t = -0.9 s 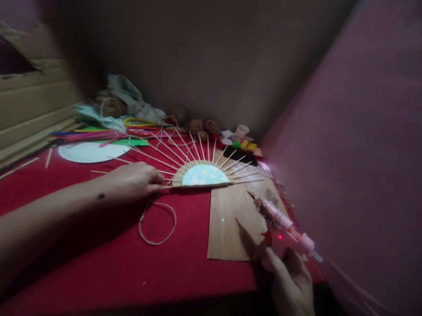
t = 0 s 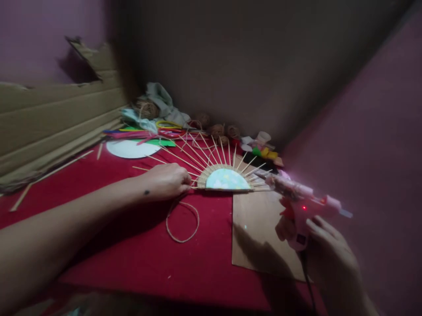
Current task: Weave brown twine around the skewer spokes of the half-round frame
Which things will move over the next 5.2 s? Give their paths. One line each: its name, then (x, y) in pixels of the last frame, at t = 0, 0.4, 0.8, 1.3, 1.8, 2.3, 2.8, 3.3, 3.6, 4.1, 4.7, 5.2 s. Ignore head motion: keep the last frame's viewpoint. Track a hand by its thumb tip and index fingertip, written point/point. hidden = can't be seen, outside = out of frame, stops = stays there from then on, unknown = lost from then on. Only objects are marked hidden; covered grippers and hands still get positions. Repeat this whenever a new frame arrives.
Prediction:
pink hot glue gun: (300, 204) (232, 193) (225, 200) (223, 202) (216, 200) (215, 200) (214, 200) (278, 220) (307, 230) (314, 240) (311, 246) (311, 246)
right hand: (300, 218)/(294, 228) (235, 207)/(233, 214) (231, 215)/(226, 217) (229, 217)/(221, 204) (225, 213)/(214, 207) (224, 213)/(213, 201) (224, 214)/(213, 195) (282, 239)/(279, 216) (311, 249)/(310, 229) (316, 252)/(316, 237) (227, 212)/(220, 210) (210, 179)/(215, 178)

